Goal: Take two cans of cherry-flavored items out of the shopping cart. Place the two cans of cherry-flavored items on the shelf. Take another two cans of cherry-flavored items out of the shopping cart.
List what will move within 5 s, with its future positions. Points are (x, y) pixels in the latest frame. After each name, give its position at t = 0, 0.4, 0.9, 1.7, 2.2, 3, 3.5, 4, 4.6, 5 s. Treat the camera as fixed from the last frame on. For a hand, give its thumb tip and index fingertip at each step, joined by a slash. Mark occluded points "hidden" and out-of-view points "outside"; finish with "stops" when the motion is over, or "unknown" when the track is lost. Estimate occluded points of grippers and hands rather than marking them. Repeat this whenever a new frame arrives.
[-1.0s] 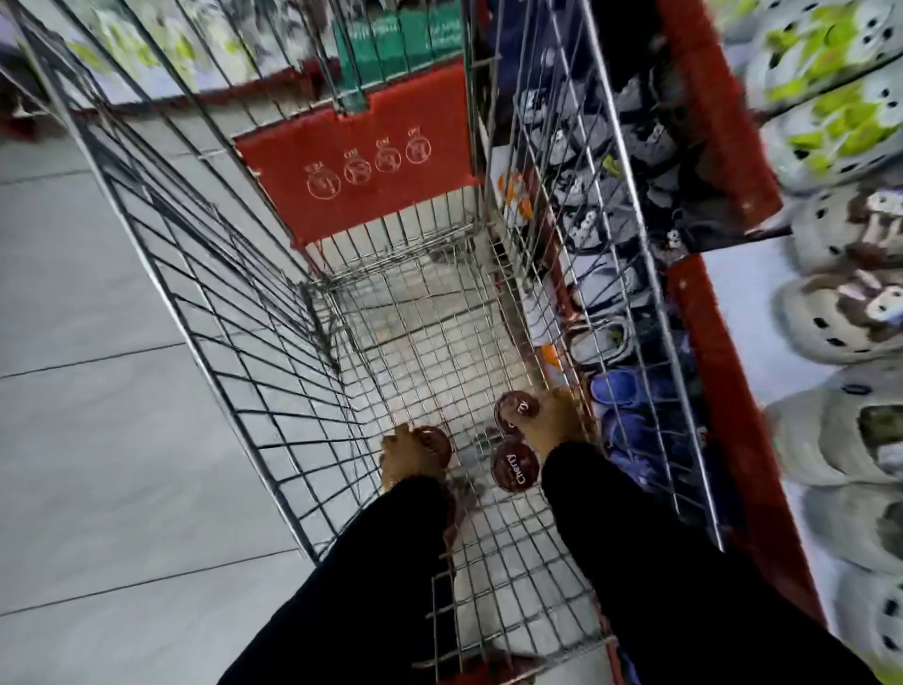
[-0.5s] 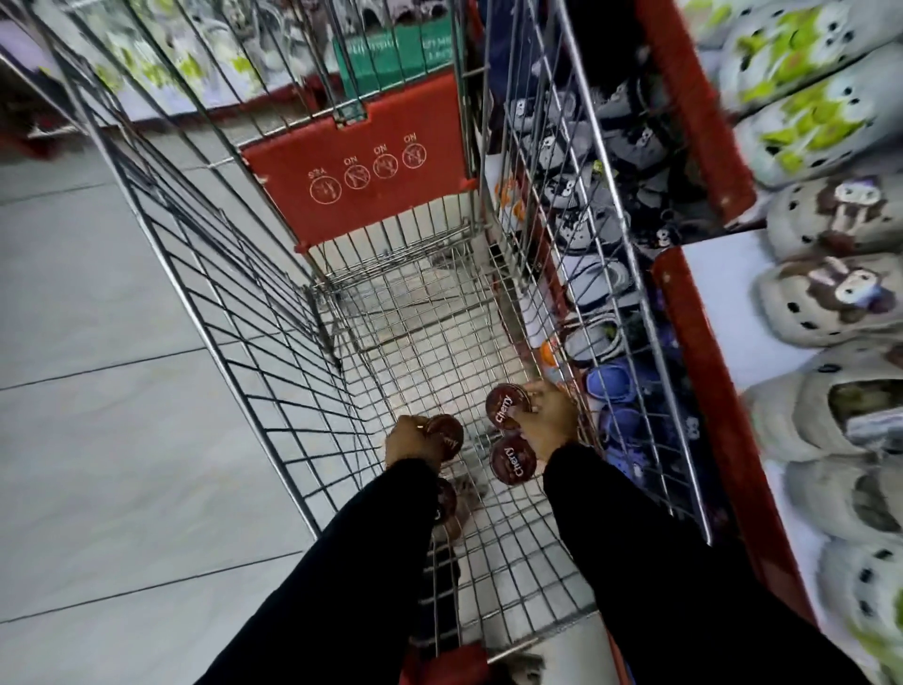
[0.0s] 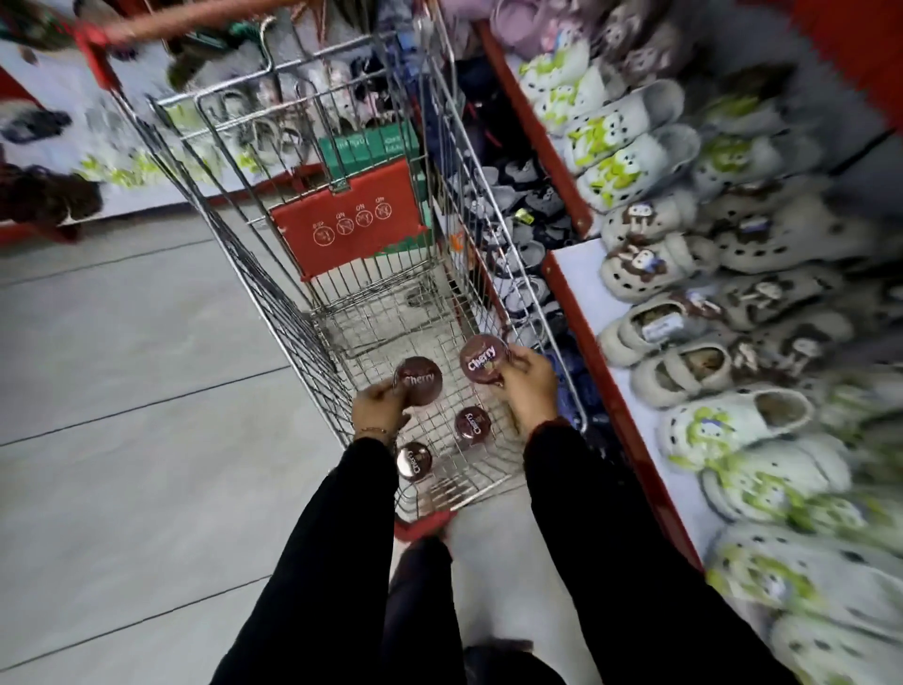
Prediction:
round maroon Cherry tin: (418, 380) (532, 332) outside outside outside outside stops
round maroon Cherry tin: (484, 357) (642, 326) outside outside outside outside stops
round maroon Cherry tin: (413, 460) (413, 460) (413, 460) (413, 460) (413, 460) (413, 460) hidden hidden hidden (423, 434)
left hand: (409, 383)/(402, 387) (506, 342)/(508, 350) outside outside outside outside (521, 311)/(484, 253) (426, 415)/(397, 409) (423, 449)/(409, 431) (420, 427)/(404, 432)
right hand: (496, 367)/(505, 353) (686, 367)/(684, 336) outside unknown

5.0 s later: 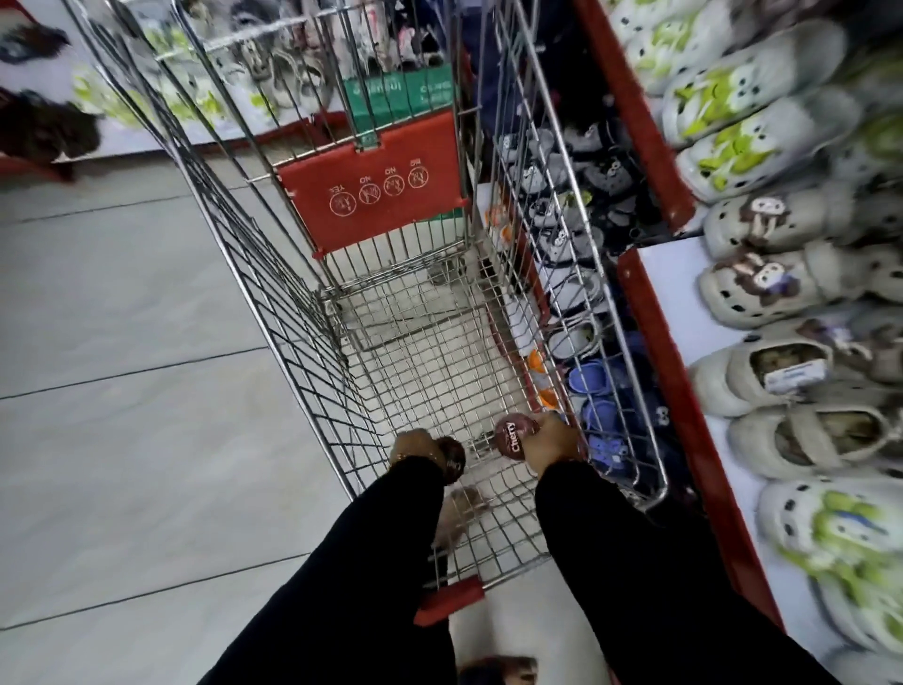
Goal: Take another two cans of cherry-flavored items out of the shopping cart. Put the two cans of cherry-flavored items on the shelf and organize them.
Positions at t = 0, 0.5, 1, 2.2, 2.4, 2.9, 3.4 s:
round maroon Cherry tin: (446, 458) (504, 375) hidden hidden hidden hidden hidden
round maroon Cherry tin: (516, 436) (617, 372) hidden hidden hidden hidden hidden
left hand: (444, 451)/(424, 452) (494, 366)/(487, 382) unknown
right hand: (527, 436)/(533, 426) (653, 390)/(647, 365) unknown

